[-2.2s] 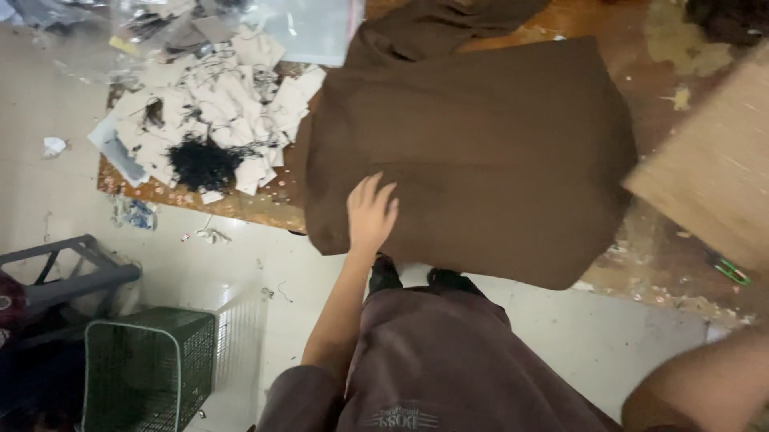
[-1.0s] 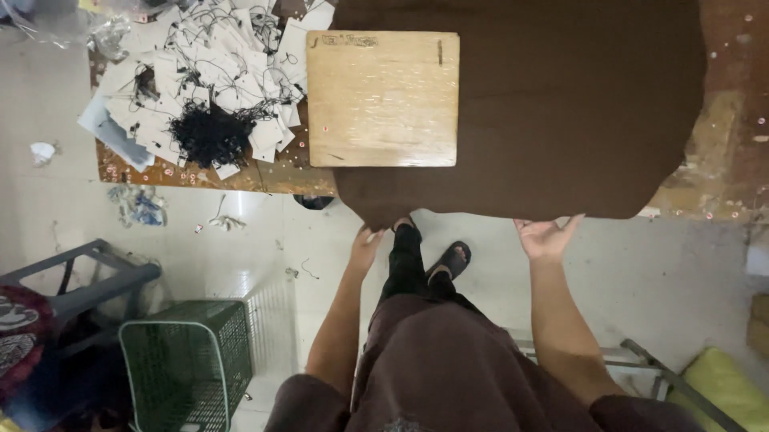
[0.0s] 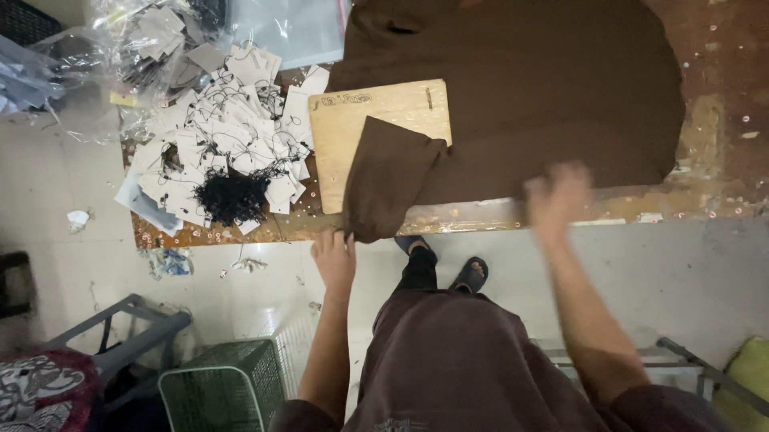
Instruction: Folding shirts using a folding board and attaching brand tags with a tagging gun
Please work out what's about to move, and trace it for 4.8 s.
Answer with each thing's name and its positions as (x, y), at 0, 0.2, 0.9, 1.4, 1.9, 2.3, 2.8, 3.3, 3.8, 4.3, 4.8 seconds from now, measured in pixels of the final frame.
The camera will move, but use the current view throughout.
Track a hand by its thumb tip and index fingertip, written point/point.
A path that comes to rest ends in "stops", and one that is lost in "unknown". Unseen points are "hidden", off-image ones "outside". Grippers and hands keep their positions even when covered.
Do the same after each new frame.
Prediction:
brown long-sleeved shirt: (505, 108) (497, 102) (513, 84) (515, 82) (503, 121) (501, 125) (498, 132) (505, 135) (493, 135) (482, 139) (459, 143)
left hand: (351, 236)/(343, 240) (379, 224)/(372, 227) (383, 139)/(380, 138) (371, 19)/(361, 18) (389, 150)/(379, 140) (373, 156)/(382, 144) (384, 152)/(382, 157) (462, 153)/(448, 129) (642, 161)/(629, 129) (619, 173)/(610, 164) (603, 179)/(545, 169)
right hand: (536, 185)/(551, 169) (407, 282)/(398, 248) (637, 70)/(621, 58) outside (481, 22)/(504, 26) (451, 146)/(457, 123) (430, 102)/(453, 70) (436, 92)/(441, 66) (685, 73)/(702, 40) (602, 74)/(600, 66) (582, 120)/(555, 121)

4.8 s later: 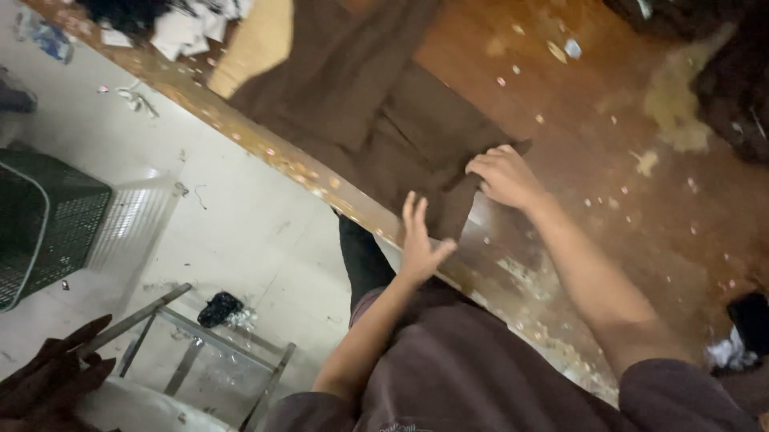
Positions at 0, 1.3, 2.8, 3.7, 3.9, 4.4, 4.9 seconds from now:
brown long-sleeved shirt: (379, 120) (358, 112) (348, 58) (336, 57) stops
wooden folding board: (255, 46) (429, 145) (542, 176) stops
left hand: (453, 233)/(422, 194) (308, 186)/(312, 172) (232, 52)/(236, 53) outside outside outside outside
right hand: (483, 179)/(464, 163) (397, 76)/(390, 75) outside outside outside outside outside

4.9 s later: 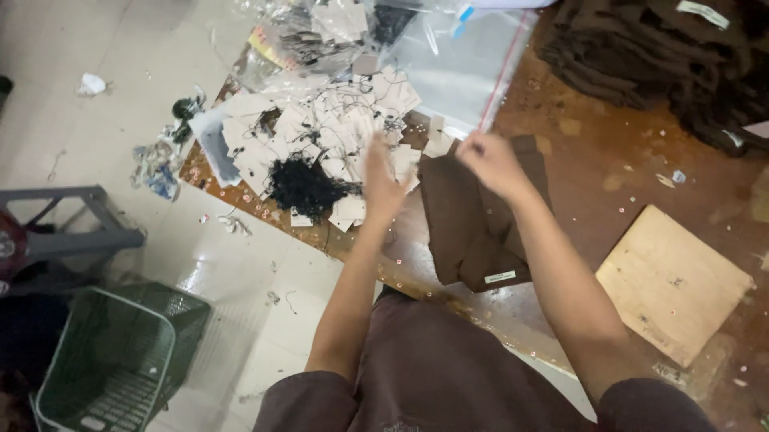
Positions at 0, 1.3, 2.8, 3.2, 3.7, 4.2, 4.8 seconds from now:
brown long-sleeved shirt: (481, 216) (502, 213) (511, 225) (511, 227) (511, 226) (509, 222) (522, 212)
white hang tag with string: (439, 139) (541, 334) (507, 304) (508, 305) (504, 304) (490, 304) (501, 243)
left hand: (423, 171)/(393, 137) (520, 284)/(515, 285) (529, 290)/(541, 263) (527, 292)/(540, 263) (529, 289)/(529, 256) (456, 258)/(434, 244) (523, 223)/(502, 195)
right hand: (459, 154)/(457, 159) (507, 283)/(499, 283) (520, 281)/(516, 277) (521, 278)/(516, 275) (518, 277)/(512, 276) (510, 313)/(510, 301) (551, 205)/(549, 198)

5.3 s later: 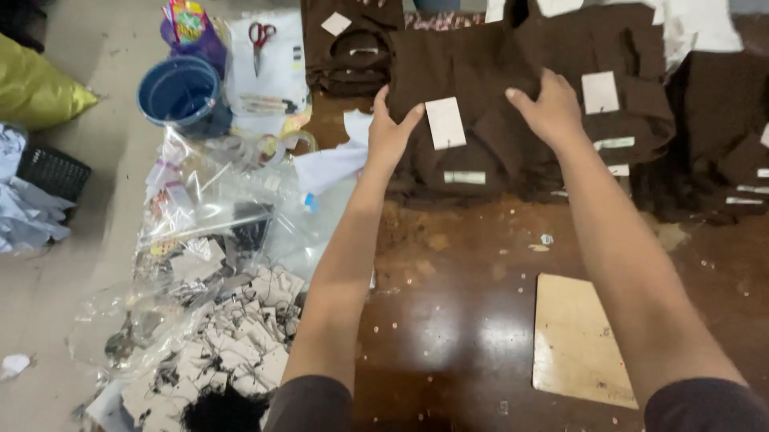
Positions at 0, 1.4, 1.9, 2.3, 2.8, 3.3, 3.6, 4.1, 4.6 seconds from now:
brown long-sleeved shirt: (463, 114) hidden hidden hidden (438, 93) stops
white hang tag with string: (445, 124) hidden hidden hidden hidden (420, 106) stops
yellow long-sleeved shirt: hidden outside outside outside outside (559, 403) (496, 372) (519, 359) (505, 347)
left hand: (419, 110)/(392, 88) outside outside outside outside outside (356, 398)/(354, 383) (418, 310)/(411, 285) (542, 380)/(540, 353)
right hand: (512, 92)/(538, 69) outside outside outside outside (465, 278)/(461, 270) (447, 355)/(451, 329) (594, 339)/(615, 323) (644, 359)/(659, 363)

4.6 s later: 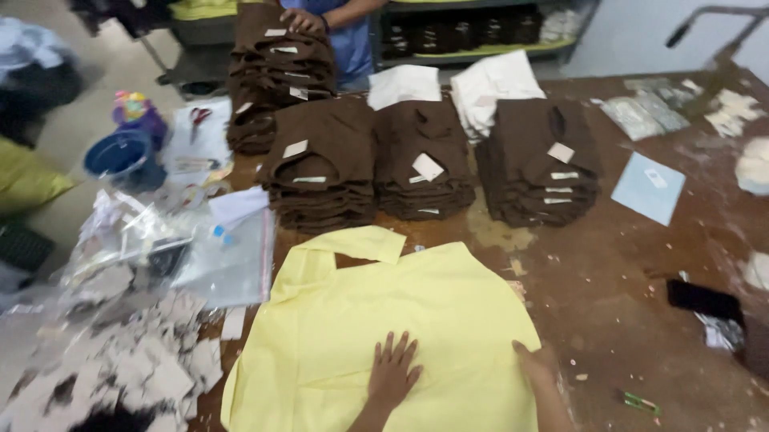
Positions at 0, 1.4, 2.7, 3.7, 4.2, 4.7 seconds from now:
wooden folding board: (517, 289) (537, 332) (274, 389) (254, 373) stops
yellow long-sleeved shirt: (384, 336) (385, 364) (385, 364) (406, 378) (413, 346) (394, 346)
left hand: (421, 365)/(416, 339) (304, 388)/(284, 365) outside outside/(210, 427) outside (260, 428)/(275, 413)
right hand: (515, 343)/(532, 348) (612, 378)/(612, 384) outside/(347, 411) outside (520, 426)/(540, 425) (346, 401)/(348, 374)

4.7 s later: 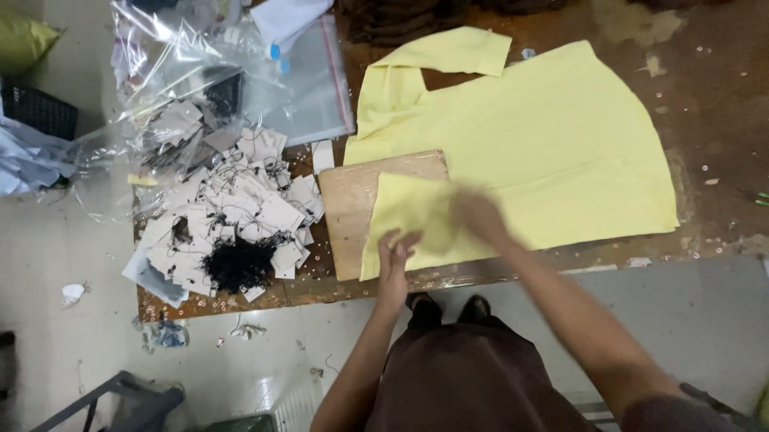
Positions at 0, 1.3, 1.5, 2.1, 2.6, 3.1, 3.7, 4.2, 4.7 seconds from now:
yellow long-sleeved shirt: (511, 162) (506, 174) (501, 186) (503, 188) (505, 188) (504, 187) (503, 189) (505, 192) (489, 190)
left hand: (404, 240)/(408, 229) (388, 192)/(382, 190) (388, 210)/(387, 202) (386, 205)/(384, 208) (385, 194)/(372, 185) (282, 194)/(277, 193) (402, 218)/(387, 202) (458, 214)/(450, 192) (675, 229)/(657, 191)
right hand: (458, 219)/(457, 195) (610, 154)/(612, 152) (581, 168)/(588, 155) (544, 116)/(565, 97) (565, 258)/(568, 234) (571, 271)/(567, 250) (404, 160)/(409, 141) (506, 156)/(504, 140) (657, 129)/(661, 101)

